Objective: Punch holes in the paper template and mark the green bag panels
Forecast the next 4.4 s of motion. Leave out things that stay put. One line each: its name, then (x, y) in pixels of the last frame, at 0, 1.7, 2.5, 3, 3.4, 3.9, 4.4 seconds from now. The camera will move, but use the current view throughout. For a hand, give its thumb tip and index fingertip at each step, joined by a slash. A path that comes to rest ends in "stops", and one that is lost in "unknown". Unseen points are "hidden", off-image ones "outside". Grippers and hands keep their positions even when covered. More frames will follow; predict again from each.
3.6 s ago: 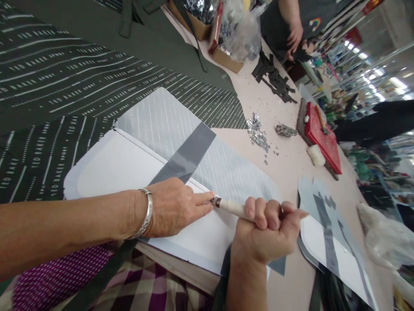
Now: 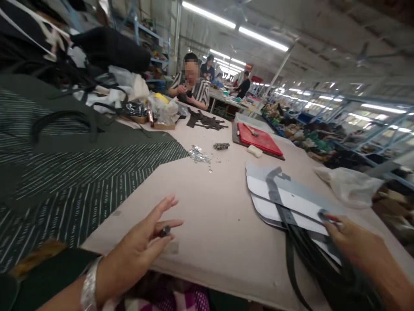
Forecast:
white-handled metal hand tool: hidden hidden hidden (217, 213) (281, 229) (196, 239) (194, 239)
green bag panel with white backing: (91, 160) (101, 171) (102, 163) (58, 150) (62, 174) (149, 273) (133, 289)
small metal snap fastener: (166, 231) hidden hidden hidden (257, 209) (178, 243) (175, 245)
left hand: (166, 236)/(169, 202) (113, 140)/(110, 135) (108, 141)/(100, 140) (100, 95)/(95, 93) (98, 119)/(116, 128) (157, 217)/(156, 212) (166, 223)/(171, 228)

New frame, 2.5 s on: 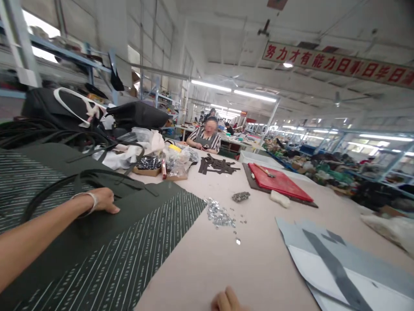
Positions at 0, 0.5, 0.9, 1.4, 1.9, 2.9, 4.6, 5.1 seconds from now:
white-handled metal hand tool: hidden outside hidden outside outside outside (256, 253) (255, 248)
green bag panel with white backing: (103, 238) (46, 255) hidden hidden hidden hidden hidden hidden
left hand: (118, 207)/(110, 207) (124, 170)/(118, 164) (119, 294)/(139, 238) outside outside outside unknown

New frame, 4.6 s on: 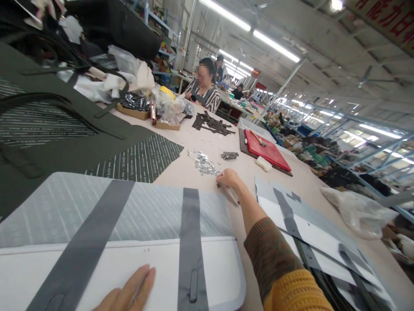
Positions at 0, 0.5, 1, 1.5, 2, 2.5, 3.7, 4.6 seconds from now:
white-handled metal hand tool: (232, 195) (231, 192) (229, 191) (204, 209) (170, 244) (167, 246) (172, 265) (175, 240)
green bag panel with white backing: hidden hidden hidden (93, 265) (84, 264) (83, 263) (98, 262) (103, 247)
small metal washer: hidden hidden (216, 179) (180, 203) (138, 250) (139, 261) (130, 263) hidden
right hand: (216, 179)/(218, 179) (215, 179)/(218, 178) (215, 178)/(218, 177) (186, 206)/(186, 197) (153, 248)/(148, 246) (153, 250)/(149, 252) (190, 226)/(184, 233) (203, 206)/(198, 216)

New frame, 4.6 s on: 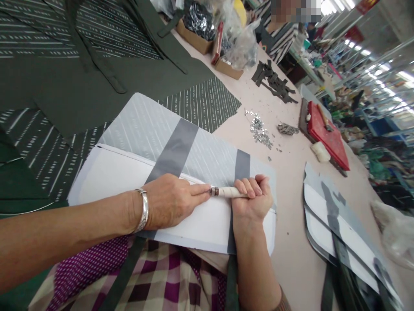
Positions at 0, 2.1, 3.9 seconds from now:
white-handled metal hand tool: (230, 192) (213, 182) outside
green bag panel with white backing: (178, 175) (165, 181) outside
left hand: (194, 200)/(209, 196) (191, 202)/(194, 199) (239, 265)/(265, 219)
right hand: (267, 174)/(262, 181) (211, 151)/(203, 167) (368, 302)/(354, 284)

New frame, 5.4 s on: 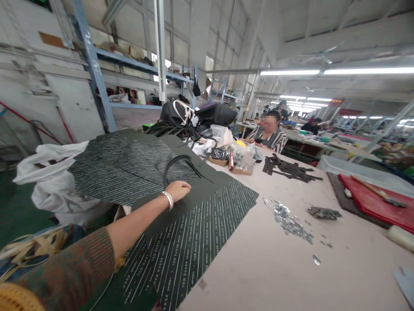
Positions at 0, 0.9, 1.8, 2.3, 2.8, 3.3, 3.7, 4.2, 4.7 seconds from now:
green bag panel with white backing: (191, 216) (202, 220) (193, 254) (185, 216) outside outside outside outside outside
left hand: (193, 188)/(190, 190) (196, 196)/(193, 190) (208, 214)/(201, 210) (224, 160)/(215, 164) outside/(274, 308) outside outside outside outside

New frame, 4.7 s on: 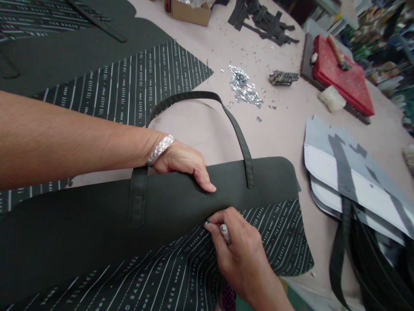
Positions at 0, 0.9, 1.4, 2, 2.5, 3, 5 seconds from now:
white-handled metal hand tool: (225, 232) (227, 229) (231, 232) (237, 237) (243, 238) (238, 238) hidden
green bag panel with white backing: (165, 242) (170, 237) (169, 240) (178, 245) (183, 245) (183, 244) hidden
small metal snap fastener: (207, 222) (207, 220) (207, 220) (213, 230) (217, 229) (214, 227) hidden
left hand: (215, 195)/(211, 207) (214, 194)/(209, 205) (216, 191)/(211, 204) (216, 189)/(210, 201) (213, 186)/(208, 199) (215, 187)/(209, 198) unknown
right hand: (214, 226)/(212, 230) (212, 222)/(213, 228) (212, 225)/(211, 224) (219, 231)/(217, 239) (225, 231)/(223, 238) (222, 230)/(218, 235) (249, 112)/(243, 112)

